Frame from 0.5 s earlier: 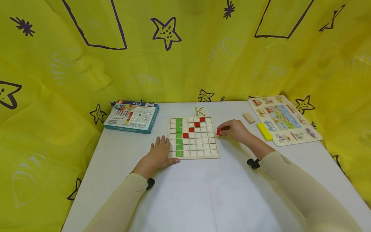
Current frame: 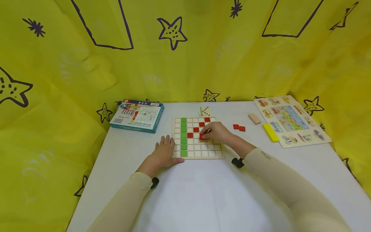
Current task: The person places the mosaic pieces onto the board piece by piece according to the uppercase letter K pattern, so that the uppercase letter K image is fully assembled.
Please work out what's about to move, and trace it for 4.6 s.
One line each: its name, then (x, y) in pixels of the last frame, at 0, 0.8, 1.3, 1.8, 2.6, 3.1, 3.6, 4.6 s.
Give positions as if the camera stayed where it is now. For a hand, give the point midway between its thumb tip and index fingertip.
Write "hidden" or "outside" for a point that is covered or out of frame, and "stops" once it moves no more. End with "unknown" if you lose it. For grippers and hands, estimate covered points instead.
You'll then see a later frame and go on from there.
red square mosaic tile: (242, 129) (242, 129) (242, 129) (242, 128) (243, 128) (243, 130) (229, 136) (204, 147)
right hand: (205, 136) (198, 140) (199, 138) (227, 126) (245, 128) (246, 130) (233, 135) (207, 146)

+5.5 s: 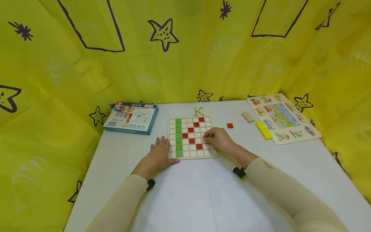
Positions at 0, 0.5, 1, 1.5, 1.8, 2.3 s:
right hand: (207, 139) (229, 123) (233, 125) (233, 126) (231, 130) unknown

